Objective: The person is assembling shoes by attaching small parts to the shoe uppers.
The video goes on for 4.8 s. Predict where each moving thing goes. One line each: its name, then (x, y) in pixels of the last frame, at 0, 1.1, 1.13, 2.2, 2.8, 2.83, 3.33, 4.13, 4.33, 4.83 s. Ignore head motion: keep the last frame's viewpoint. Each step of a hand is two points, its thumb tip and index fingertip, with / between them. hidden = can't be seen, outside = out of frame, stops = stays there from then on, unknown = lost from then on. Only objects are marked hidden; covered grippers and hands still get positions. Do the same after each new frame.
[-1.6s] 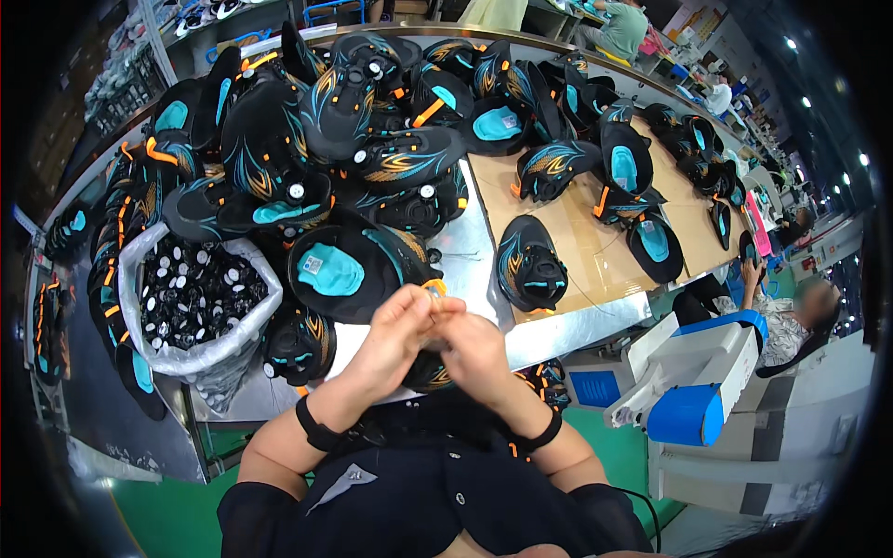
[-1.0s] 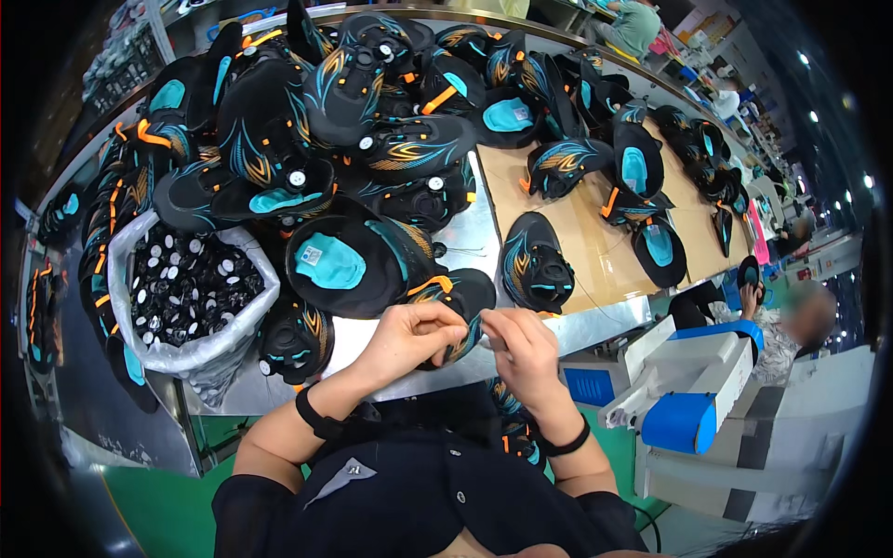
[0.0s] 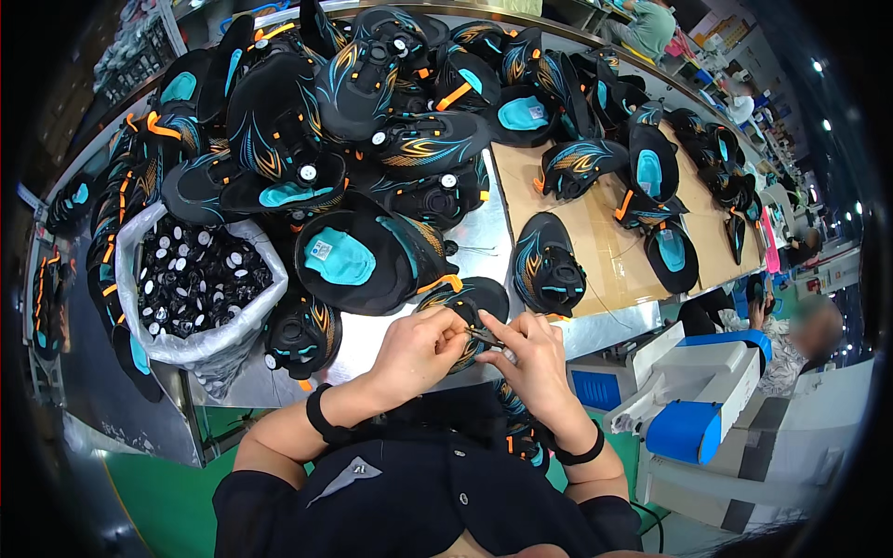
black shoe upper with teal and orange pattern: (466, 315) (420, 106) (424, 101) (410, 130) stops
black shoe upper with teal and orange pattern: (580, 167) (590, 163) (590, 164) (527, 247) (537, 243) stops
small dark thread snips: (488, 339) hidden hidden hidden (536, 325) (538, 324) (531, 334) (500, 329) (497, 321) (520, 294)
round black lace dial with white cap: hidden hidden hidden hidden (247, 296) (278, 311) (461, 313) (455, 301) (457, 310) (484, 310)
left hand: (465, 336)/(458, 335) (408, 148)/(426, 111) (412, 150)/(429, 111) (226, 282)/(220, 275) (241, 304)/(245, 289) (268, 319)/(276, 304) (456, 319)/(461, 296) (451, 305)/(457, 285) (451, 317)/(457, 287) (427, 379)/(446, 377)
right hand: (485, 356)/(485, 315) (563, 196)/(570, 170) (571, 177)/(577, 150) (538, 272)/(525, 254) (497, 332)/(492, 327) (499, 329)/(494, 325) (494, 335)/(492, 327) (478, 320)/(483, 320) (468, 320)/(475, 315) (496, 295)/(494, 288)

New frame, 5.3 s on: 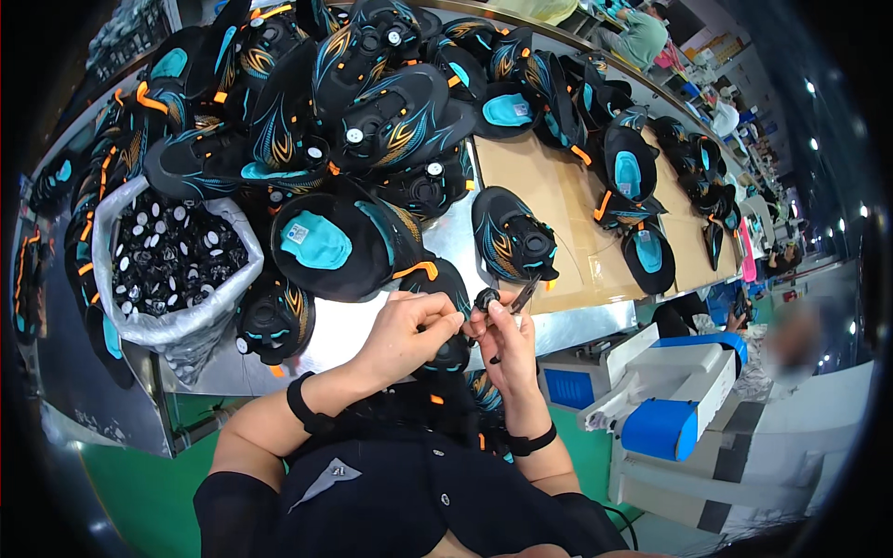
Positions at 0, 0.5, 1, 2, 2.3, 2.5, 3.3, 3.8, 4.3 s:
small dark thread snips: (523, 299) (515, 291) (507, 305) (532, 298) (454, 324) (489, 315) (485, 345) (483, 313) hidden
round black lace dial with white cap: (487, 299) (478, 301) (466, 326) hidden hidden hidden hidden hidden hidden
left hand: (457, 317)/(446, 335) (458, 317)/(447, 332) (460, 340)/(455, 333) (449, 331)/(459, 317) (437, 319)/(437, 321) (422, 321)/(431, 318) (450, 341)/(445, 343) (450, 308)/(446, 325) (415, 280)/(422, 292)
right hand: (494, 305)/(488, 299) (486, 305)/(479, 298) (471, 317)/(469, 309) (517, 297)/(503, 306) (471, 327)/(477, 310) (457, 327)/(458, 324) (464, 367)/(466, 330) (480, 324)/(488, 312) (430, 340)/(433, 323)

